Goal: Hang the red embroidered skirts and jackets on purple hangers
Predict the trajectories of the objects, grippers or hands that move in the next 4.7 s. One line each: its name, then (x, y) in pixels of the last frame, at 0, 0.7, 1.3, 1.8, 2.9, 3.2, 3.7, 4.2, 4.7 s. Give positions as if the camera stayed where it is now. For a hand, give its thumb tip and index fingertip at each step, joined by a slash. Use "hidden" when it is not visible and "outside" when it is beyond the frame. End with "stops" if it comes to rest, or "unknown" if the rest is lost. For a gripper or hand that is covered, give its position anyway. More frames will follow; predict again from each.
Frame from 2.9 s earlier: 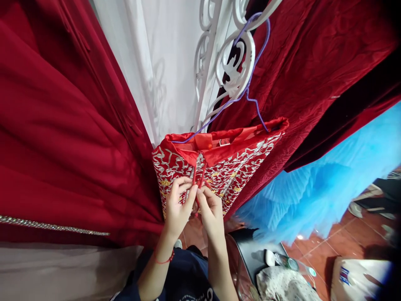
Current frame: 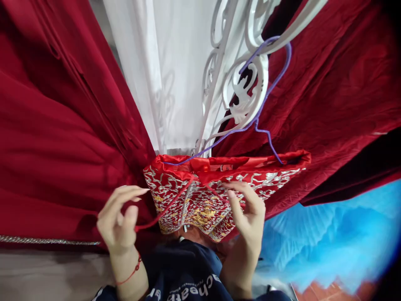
red embroidered skirt with drawstring: (213, 196) (243, 191) (244, 190) (242, 187) (239, 190) stops
right hand: (229, 191)/(225, 187) (207, 167)/(204, 164) (208, 186)/(210, 194) (211, 210)/(200, 205) (221, 182)/(221, 178) (225, 182)/(229, 174) (197, 178)/(190, 175) stops

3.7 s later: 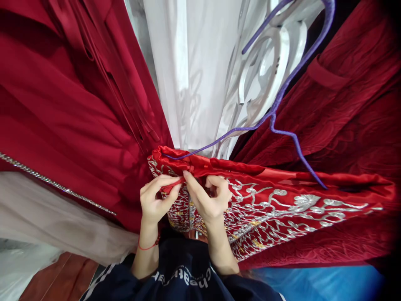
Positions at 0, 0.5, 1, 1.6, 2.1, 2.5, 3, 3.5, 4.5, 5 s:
red embroidered skirt with drawstring: (244, 207) (244, 209) (247, 210) (254, 209) (246, 207) (241, 204) (225, 201) (227, 204) (231, 178) (231, 178)
left hand: (178, 184)/(180, 180) (157, 188)/(176, 196) (163, 182)/(178, 187) (183, 193)/(179, 186) (155, 185)/(156, 186) (150, 191)/(153, 193) (158, 172)/(158, 173) (163, 162)/(155, 150) (93, 281)/(104, 282) outside
right hand: (195, 178)/(182, 172) (194, 181)/(186, 171) (197, 179)/(187, 173) (209, 183)/(212, 177) (200, 186)/(203, 185) (194, 194)/(195, 195) (220, 194)/(222, 198) (337, 208)/(382, 200) (86, 264)/(82, 266) outside

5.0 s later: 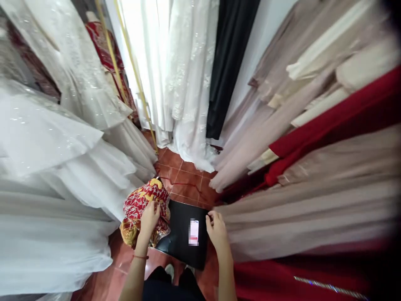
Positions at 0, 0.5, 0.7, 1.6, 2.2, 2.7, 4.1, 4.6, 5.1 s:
red and gold embroidered jacket: (144, 213) (134, 210) (130, 200) (184, 298) outside outside hidden hidden hidden
left hand: (159, 206)/(160, 207) (122, 194)/(122, 197) (123, 182)/(120, 180) (171, 265)/(182, 257) outside outside unknown
right hand: (208, 217)/(206, 216) (136, 204)/(140, 201) (127, 200)/(138, 189) outside unknown

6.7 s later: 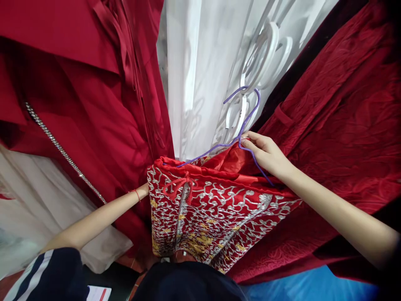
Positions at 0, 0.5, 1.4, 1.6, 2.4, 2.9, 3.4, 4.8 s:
red and gold embroidered jacket: (222, 161) (211, 160) (196, 162) (192, 164) (186, 150) (202, 159) (203, 165) (204, 188)
right hand: (238, 139)/(239, 145) (245, 139)/(245, 145) (233, 146)/(235, 150) (237, 143)/(239, 149) (269, 125)/(278, 130) (257, 162)/(256, 159) unknown

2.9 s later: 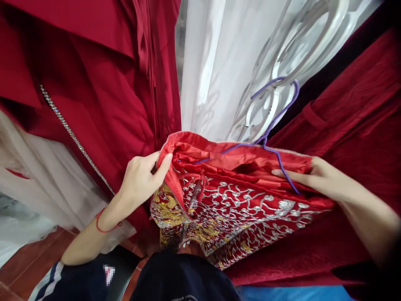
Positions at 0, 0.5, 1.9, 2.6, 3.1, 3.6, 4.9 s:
red and gold embroidered jacket: (216, 159) (221, 167) (216, 191) (232, 215) (208, 202) (207, 207) (217, 203)
left hand: (173, 159)/(163, 176) (214, 184)/(202, 204) (192, 165)/(163, 160) (198, 174)/(172, 175) (194, 173)/(173, 168) (192, 171)/(174, 164) (216, 248)/(212, 236)

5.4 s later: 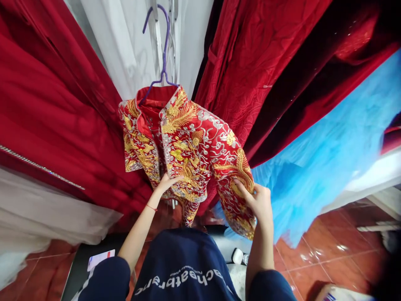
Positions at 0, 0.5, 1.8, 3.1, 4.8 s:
red and gold embroidered jacket: (179, 150) (182, 141) (176, 146) (174, 142) (179, 140)
left hand: (184, 178)/(182, 172) (191, 182)/(191, 174) (167, 188)/(167, 187) (166, 195)/(170, 194) (167, 213)/(166, 212)
right hand: (238, 183)/(244, 195) (245, 142)/(244, 154) (184, 191)/(183, 192) (182, 192)/(180, 190) (168, 211)/(170, 209)

